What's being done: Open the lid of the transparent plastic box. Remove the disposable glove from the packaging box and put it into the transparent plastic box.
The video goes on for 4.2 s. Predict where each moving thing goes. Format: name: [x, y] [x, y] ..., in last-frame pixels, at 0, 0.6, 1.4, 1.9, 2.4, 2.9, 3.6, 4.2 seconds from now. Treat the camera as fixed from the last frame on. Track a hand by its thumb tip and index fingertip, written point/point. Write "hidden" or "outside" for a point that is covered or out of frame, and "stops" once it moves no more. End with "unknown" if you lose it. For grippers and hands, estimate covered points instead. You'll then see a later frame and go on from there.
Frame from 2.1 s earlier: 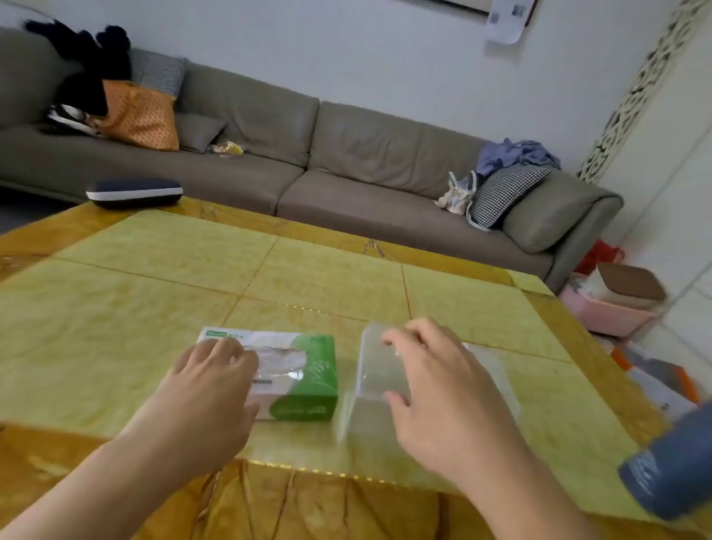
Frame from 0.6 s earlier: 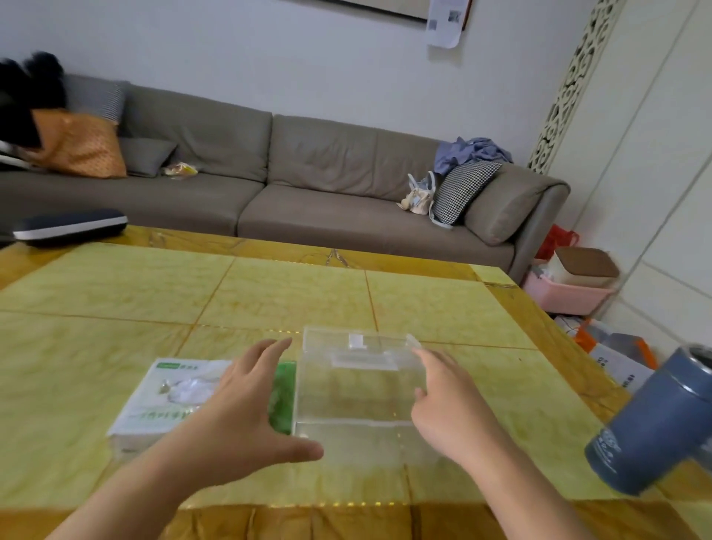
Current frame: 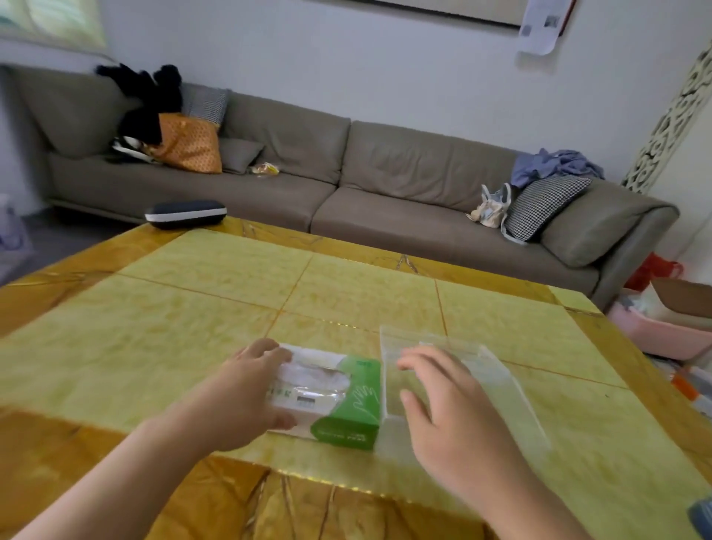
green and white glove packaging box: [306, 395] [292, 411] [291, 412] [292, 414] [297, 417] [296, 418] [304, 419] [307, 414]
clear disposable glove: [311, 379] [290, 382] [279, 386] [277, 391] [285, 376] [290, 377] [297, 361] [311, 352]
left hand: [301, 413]/[293, 342] [285, 420]/[295, 374] [287, 427]/[290, 375] [287, 430]/[287, 379] [283, 431]/[285, 383] [307, 424]/[287, 390] [303, 397]/[278, 402] [303, 395]/[280, 392]
right hand: [404, 380]/[388, 349] [320, 389]/[306, 391] [304, 380]/[297, 389] [308, 384]/[296, 397] [303, 361]/[306, 374] [313, 376]/[314, 383] [313, 328]/[321, 331] [336, 341]/[340, 349]

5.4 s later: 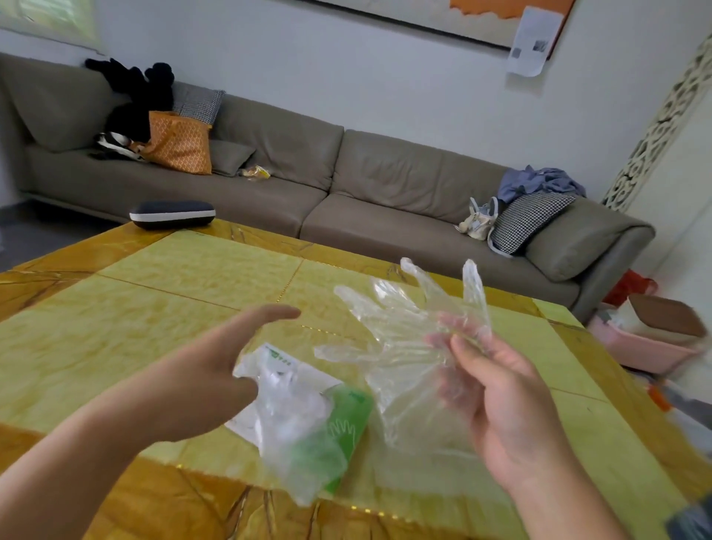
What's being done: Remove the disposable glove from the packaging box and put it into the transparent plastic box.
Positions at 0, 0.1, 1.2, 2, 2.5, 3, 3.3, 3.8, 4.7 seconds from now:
transparent plastic box with hinged lid: [456, 436] [456, 436] [456, 436] [456, 436] [456, 436] [468, 448] [472, 459] [486, 473] [481, 478]
clear disposable glove: [414, 359] [419, 359] [419, 372] [475, 437] [455, 456] [442, 470] [441, 496] [448, 497] [431, 493]
left hand: [240, 392]/[311, 315] [267, 371]/[318, 297] [377, 375]/[377, 382] [475, 447]/[468, 438] [466, 461]/[451, 449] [415, 500]/[454, 445] [454, 445]/[465, 458] [430, 528]/[462, 464] [427, 388]/[438, 386]
right hand: [450, 345]/[440, 321] [450, 346]/[440, 323] [487, 364]/[493, 354] [513, 413]/[509, 385] [491, 442]/[476, 452] [488, 477]/[496, 488] [488, 488]/[467, 468] [490, 504]/[494, 501] [504, 449]/[483, 443]

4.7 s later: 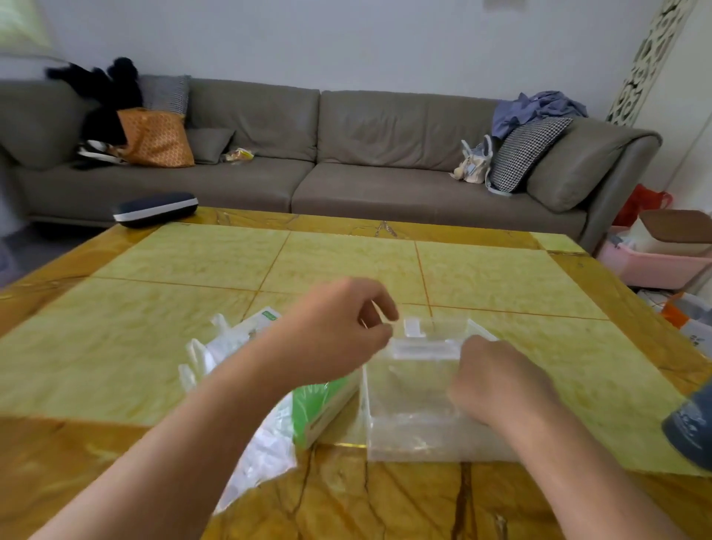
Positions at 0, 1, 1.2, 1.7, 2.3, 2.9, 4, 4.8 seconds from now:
clear disposable glove: [245, 418] [212, 399] [214, 390] [303, 379] [316, 390] [327, 399] [474, 379] [491, 414]
left hand: [391, 325]/[401, 322] [284, 376]/[263, 396] [313, 367]/[265, 399] [284, 309]/[297, 334] [326, 313]/[314, 269] [326, 308]/[322, 300] [431, 390]/[447, 404] [426, 412]/[427, 409]
right hand: [482, 373]/[464, 371] [444, 365]/[422, 373] [449, 367]/[427, 373] [321, 356]/[333, 337] [377, 344]/[365, 369] [387, 332]/[379, 358] [491, 341]/[493, 363] [476, 374]/[460, 365]

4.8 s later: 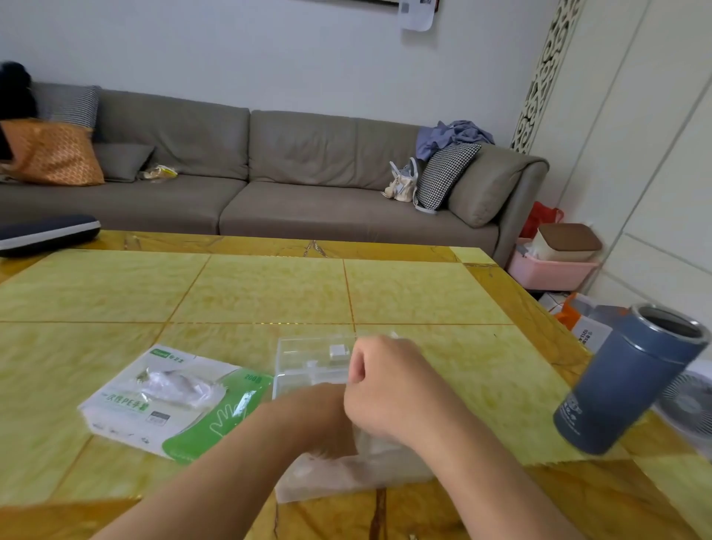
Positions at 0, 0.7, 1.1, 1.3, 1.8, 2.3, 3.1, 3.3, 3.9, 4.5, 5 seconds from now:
green and white glove packaging box: [178, 403] [178, 403] [178, 403] [178, 403] [178, 403] [167, 419] [169, 425] [170, 426] [154, 428] [153, 438] [158, 441]
clear disposable glove: [180, 387] [180, 387] [180, 387] [180, 387] [186, 398] [193, 408] [196, 414] [196, 418] [190, 405] [188, 413] [188, 413]
left hand: [342, 438]/[342, 435] [347, 427]/[369, 402] [338, 439]/[346, 413] [343, 431]/[343, 419] [159, 377]/[170, 366] [174, 392]/[176, 403] [197, 391]/[184, 406] [188, 399]/[180, 408] [183, 377]/[178, 387] [171, 388]/[175, 395] [177, 403]/[191, 393]
right hand: [379, 395]/[366, 387] [354, 450]/[377, 394] [382, 430]/[390, 400] [377, 422]/[377, 394] [332, 370]/[309, 358] [221, 455]/[181, 424] [223, 463]/[179, 420] [223, 462]/[190, 430] [222, 466]/[182, 424] [212, 493]/[173, 428] [211, 517]/[179, 421]

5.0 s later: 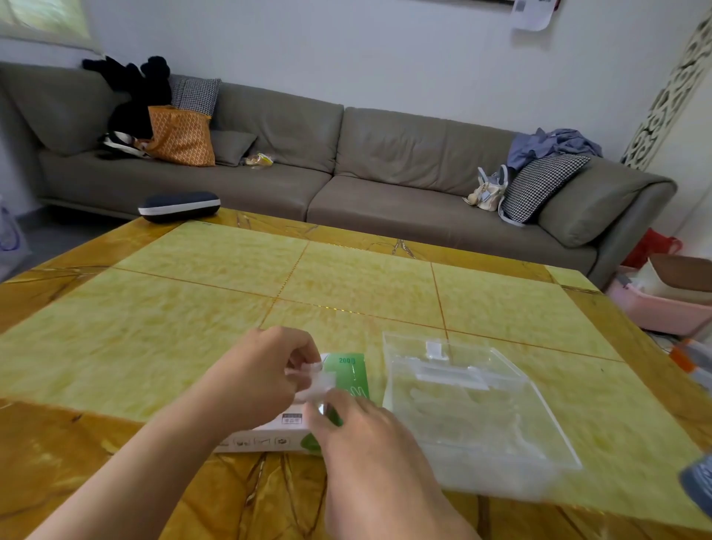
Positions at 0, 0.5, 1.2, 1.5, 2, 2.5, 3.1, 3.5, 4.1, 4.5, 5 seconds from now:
green and white glove packaging box: [291, 403] [285, 405] [287, 409] [284, 402] [285, 412] [291, 419] [283, 414] [296, 404] stops
clear disposable glove: [315, 384] [302, 380] [308, 385] [301, 376] [306, 382] [300, 373] [339, 296] [364, 338] [408, 374] [418, 378] [470, 415]
left hand: [307, 373]/[320, 366] [280, 355]/[296, 353] [297, 362]/[298, 370] [281, 346]/[297, 351] [314, 340]/[305, 373] [298, 403]/[297, 368] [291, 400]/[291, 349] [321, 312]/[346, 313] [352, 326]/[368, 330] [356, 316]/[362, 313] [456, 382]/[475, 385]
right hand: [334, 482]/[309, 389] [332, 487]/[301, 394] [329, 480]/[298, 393] [328, 481]/[306, 392] [331, 396]/[331, 353] [323, 346]/[304, 364] [390, 242]/[384, 256] [413, 330]/[425, 322] [482, 352]/[474, 316] [500, 343]/[505, 341] [505, 369]/[514, 365]

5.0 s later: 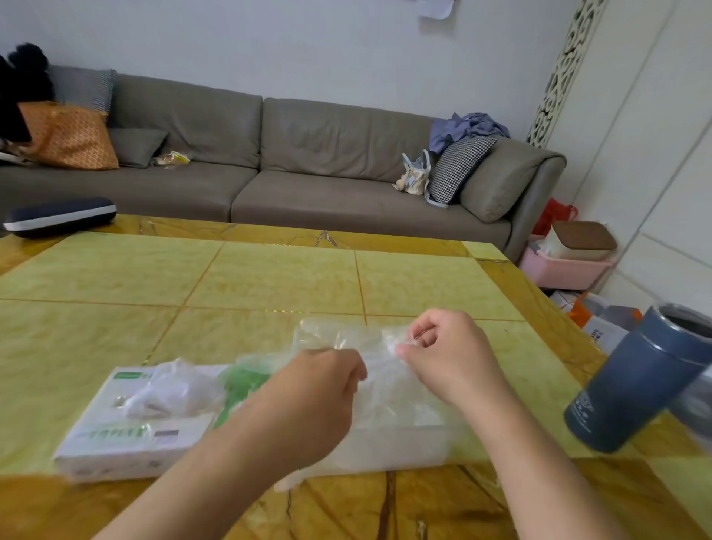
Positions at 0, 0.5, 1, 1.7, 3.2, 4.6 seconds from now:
clear disposable glove: [373, 395] [392, 412] [381, 422] [370, 429] [370, 438] [365, 437]
clear disposable glove: [176, 390] [176, 390] [176, 390] [176, 390] [176, 390] [163, 371]
left hand: [347, 367]/[369, 367] [379, 435]/[378, 398] [365, 422]/[361, 426] [354, 399]/[374, 404] [333, 398]/[343, 405] [106, 307]/[115, 315]
right hand: [401, 345]/[408, 340] [425, 368]/[424, 349] [393, 381]/[384, 383] [380, 417]/[378, 403] [399, 407]/[389, 415] [203, 468]/[175, 423]

